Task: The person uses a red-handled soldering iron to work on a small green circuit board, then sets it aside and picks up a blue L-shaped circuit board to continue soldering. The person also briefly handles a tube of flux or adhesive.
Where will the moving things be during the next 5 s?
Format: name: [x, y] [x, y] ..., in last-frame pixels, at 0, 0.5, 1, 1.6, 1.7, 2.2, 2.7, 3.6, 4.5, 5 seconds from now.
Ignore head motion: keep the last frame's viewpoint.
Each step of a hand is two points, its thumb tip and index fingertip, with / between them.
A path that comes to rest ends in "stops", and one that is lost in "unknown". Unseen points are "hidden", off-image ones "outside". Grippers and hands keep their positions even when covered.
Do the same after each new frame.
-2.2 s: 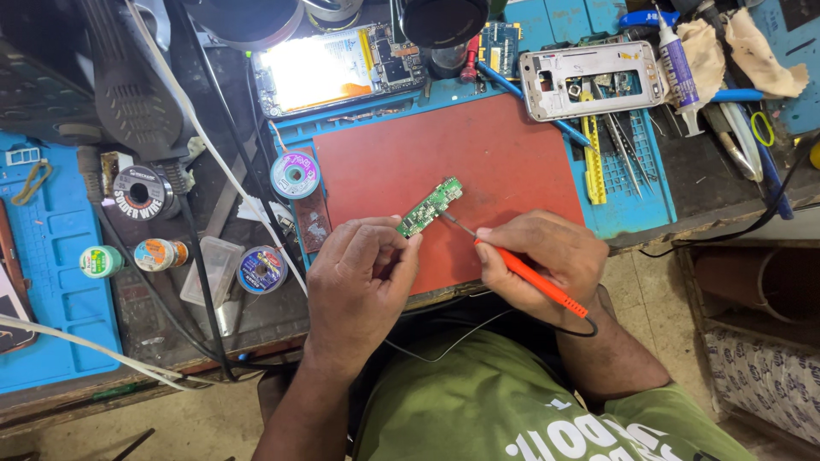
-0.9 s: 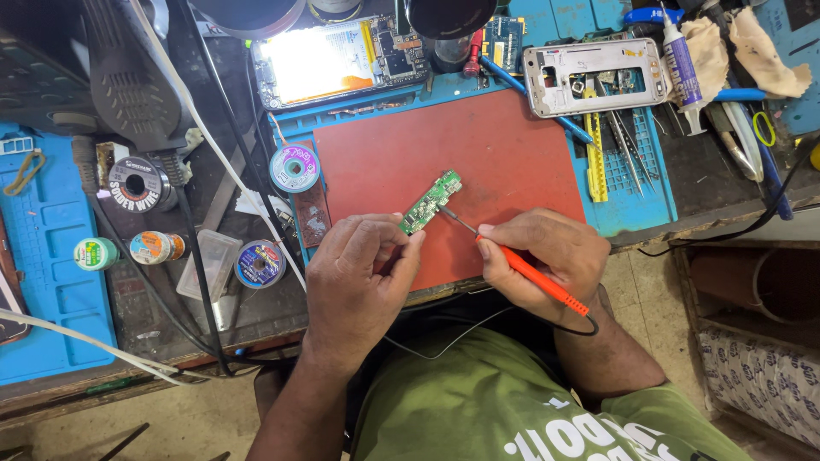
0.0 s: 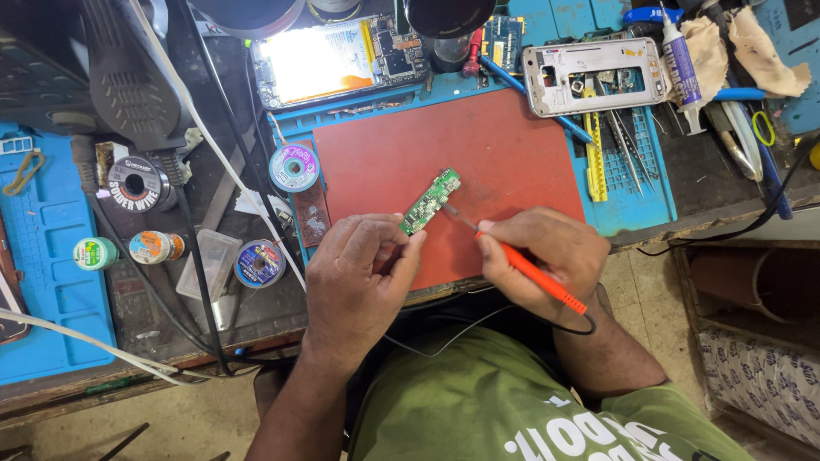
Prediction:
red-handled soldering iron: [515, 260] [512, 258] [513, 260] [501, 271] [506, 262] [509, 261] [503, 265] [494, 269] [504, 259] [567, 237]
right hand: [483, 236]/[488, 225] [480, 236]/[486, 226] [480, 237]/[486, 227] [468, 259]/[475, 244] [475, 249]/[480, 235] [476, 248]/[483, 235] [470, 250]/[477, 237] [463, 258]/[465, 242] [471, 239]/[478, 226] [543, 222]/[531, 205]

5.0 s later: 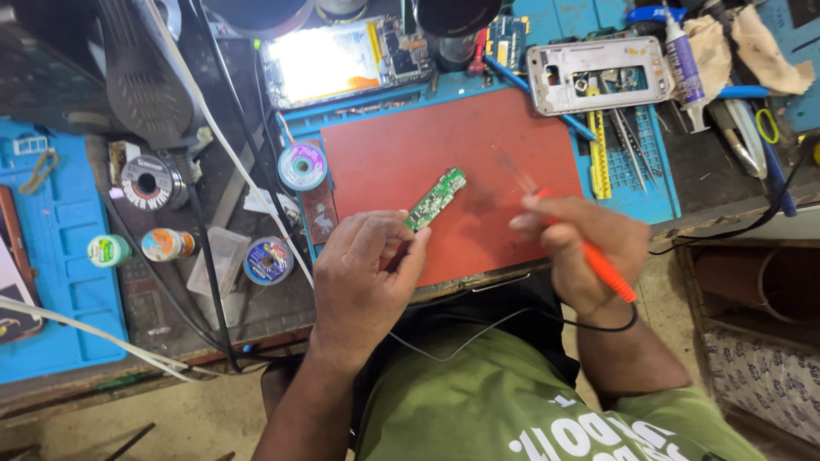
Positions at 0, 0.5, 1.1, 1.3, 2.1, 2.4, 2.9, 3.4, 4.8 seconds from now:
red-handled soldering iron: [571, 233] [539, 16] outside outside [523, 169] [566, 210] [654, 308] [595, 257] [514, 241]
small green circuit board: [437, 200] [435, 202] [434, 204] [433, 203] [149, 361] [42, 298] [63, 276] stops
blue L-shaped circuit board: [506, 44] [508, 43] [533, 23] outside [473, 213] [469, 221] [483, 217] [443, 209] [440, 198]
left hand: [421, 233]/[402, 231] [420, 233]/[400, 223] [423, 234]/[400, 226] [424, 235]/[401, 229] [166, 405]/[119, 452] [63, 326]/[36, 336] [401, 284]/[384, 260] [417, 218]/[422, 139] [424, 223]/[403, 139]
right hand: [548, 218]/[536, 202] [503, 49]/outside [517, 24]/outside outside [489, 193]/[486, 185] [515, 217]/[535, 204] [715, 326]/[652, 282] [603, 253]/[576, 233] [492, 237]/[487, 216]

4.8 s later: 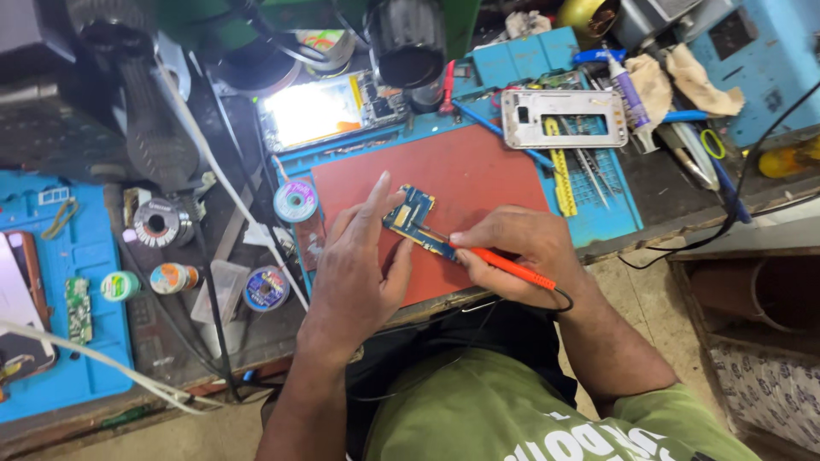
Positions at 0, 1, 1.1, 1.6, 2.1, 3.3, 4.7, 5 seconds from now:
red-handled soldering iron: [487, 256] [523, 234] [524, 230] [489, 267] [488, 272] [482, 269] stops
left hand: [406, 245]/[381, 172] [409, 248]/[378, 171] [410, 248]/[374, 169] [412, 248]/[362, 168] [412, 246]/[361, 169] [415, 249]/[361, 170] [418, 253]/[367, 173] [418, 251]/[368, 172]
right hand: [468, 254]/[461, 235] [500, 223]/[492, 208] [505, 221]/[496, 207] [463, 253]/[462, 242] [461, 258]/[460, 247] [455, 252]/[456, 240] stops

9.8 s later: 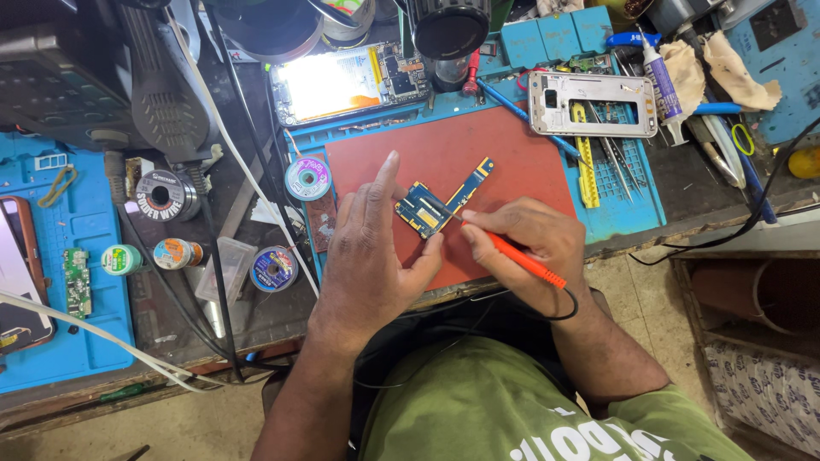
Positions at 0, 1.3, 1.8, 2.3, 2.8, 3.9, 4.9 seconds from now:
right hand: [469, 237]/[467, 215] [470, 238]/[471, 221] [472, 239]/[473, 220] [473, 239]/[473, 221] [475, 237]/[476, 221] [478, 239]/[479, 225] [483, 242]/[482, 229]

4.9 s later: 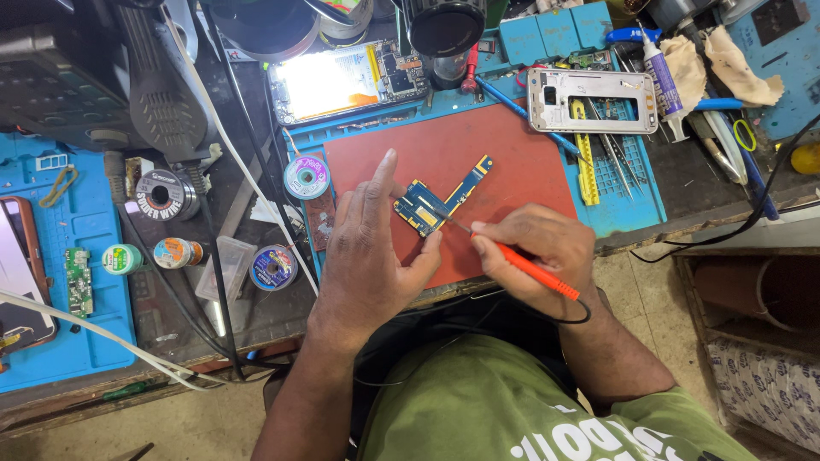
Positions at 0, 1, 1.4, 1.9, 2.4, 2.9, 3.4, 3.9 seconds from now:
right hand: [481, 240]/[480, 227] [483, 243]/[483, 230] [485, 243]/[485, 232] [489, 243]/[489, 234] [491, 245]/[491, 236] [492, 246]/[491, 235] [475, 241]/[472, 224] [465, 237]/[463, 221]

